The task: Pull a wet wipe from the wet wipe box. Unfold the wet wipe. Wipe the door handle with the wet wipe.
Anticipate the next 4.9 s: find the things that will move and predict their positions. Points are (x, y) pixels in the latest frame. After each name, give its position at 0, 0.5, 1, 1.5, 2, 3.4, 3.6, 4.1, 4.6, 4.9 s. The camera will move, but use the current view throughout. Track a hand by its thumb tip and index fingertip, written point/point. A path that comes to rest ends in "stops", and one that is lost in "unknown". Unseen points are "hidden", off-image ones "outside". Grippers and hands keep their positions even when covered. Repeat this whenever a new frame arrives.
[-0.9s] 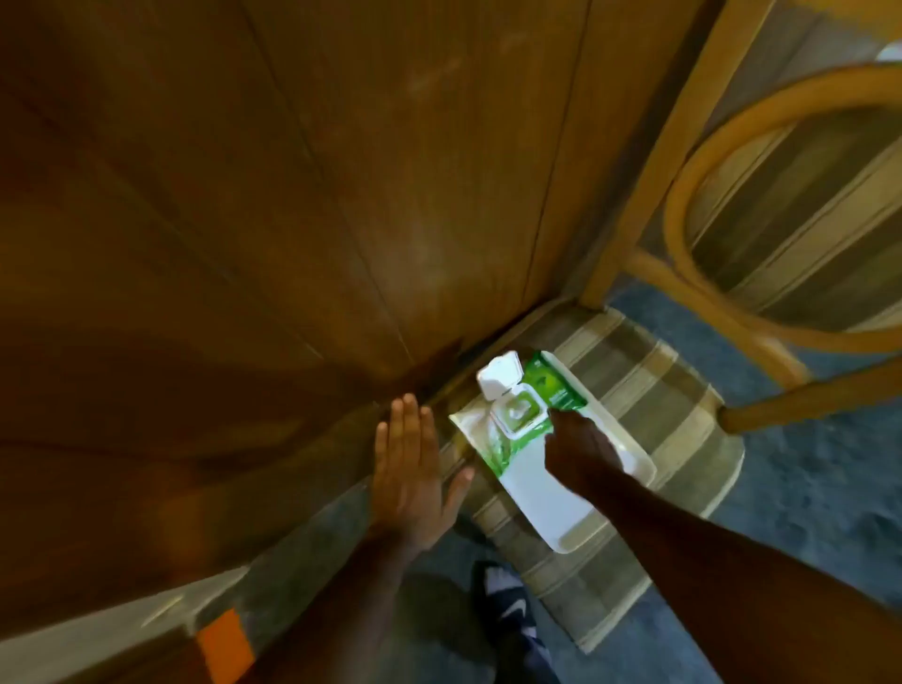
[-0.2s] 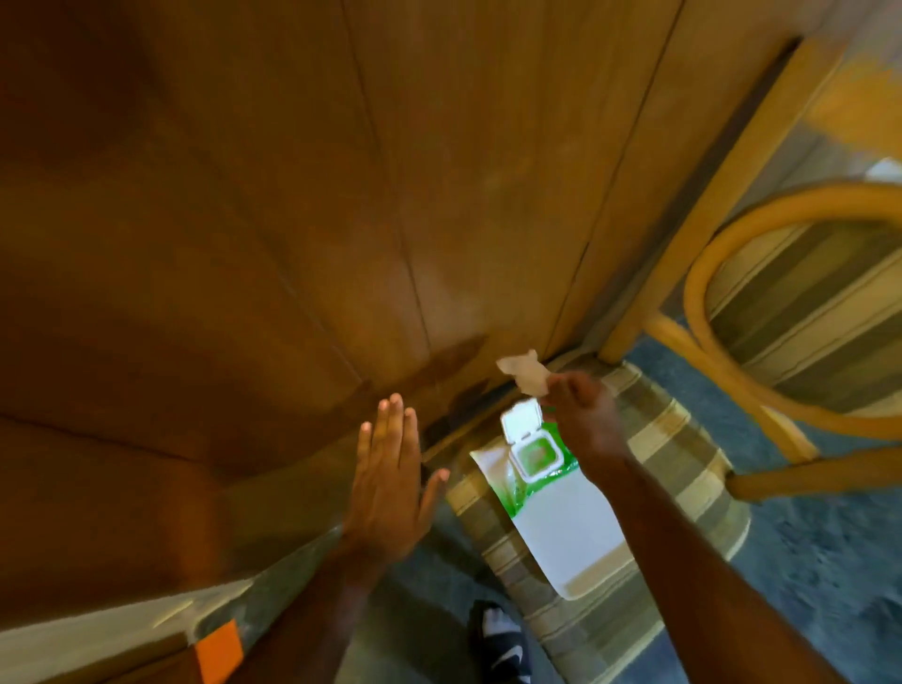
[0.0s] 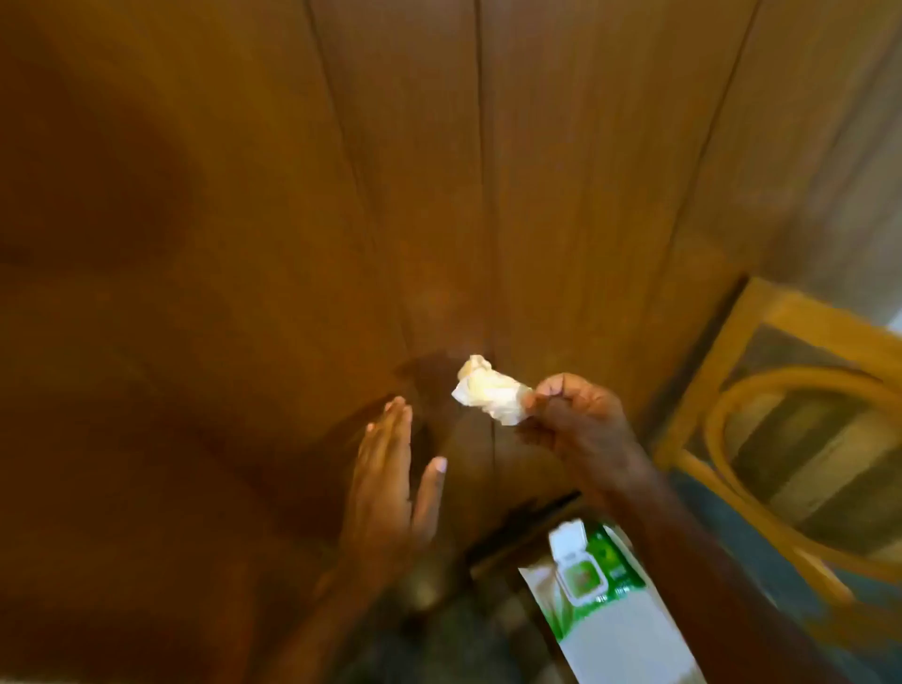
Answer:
white wet wipe: (490, 391) outside outside outside outside outside outside outside outside outside
left hand: (437, 450)/(405, 395) outside outside outside unknown
right hand: (514, 399)/(522, 393) outside outside (201, 97)/(216, 70) outside outside outside outside outside outside

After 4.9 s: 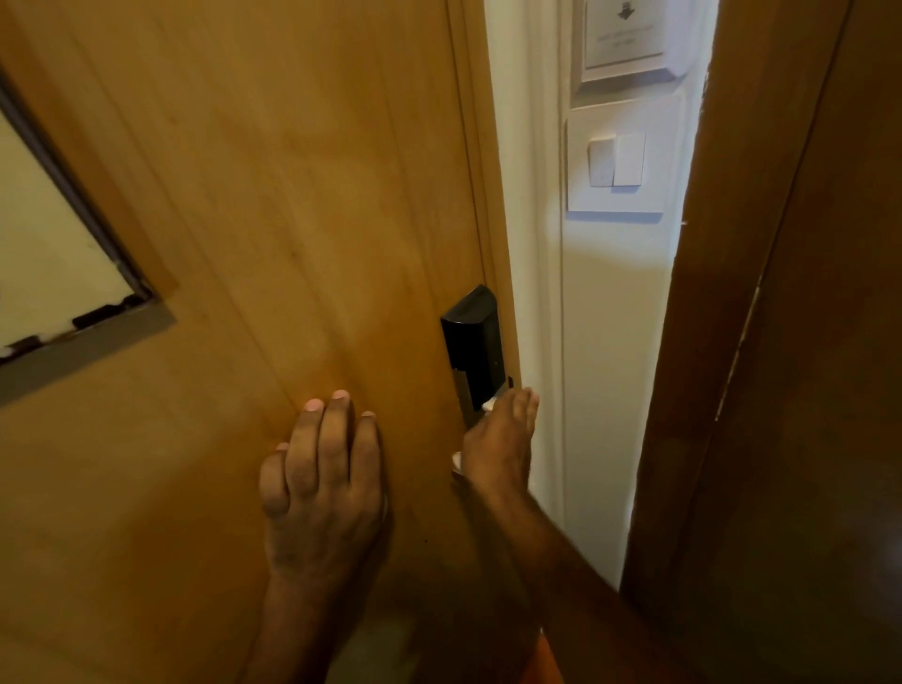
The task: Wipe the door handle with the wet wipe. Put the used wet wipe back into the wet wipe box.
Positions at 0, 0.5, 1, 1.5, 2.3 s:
white wet wipe: (489, 406) (501, 447) (573, 495) (857, 480) outside
left hand: (356, 444)/(354, 419) (358, 445)/(357, 420) (361, 434)/(354, 416) (638, 470)/(622, 417) outside
right hand: (484, 421)/(509, 390) (481, 442)/(481, 446) (574, 453)/(579, 451) outside/(897, 482) outside

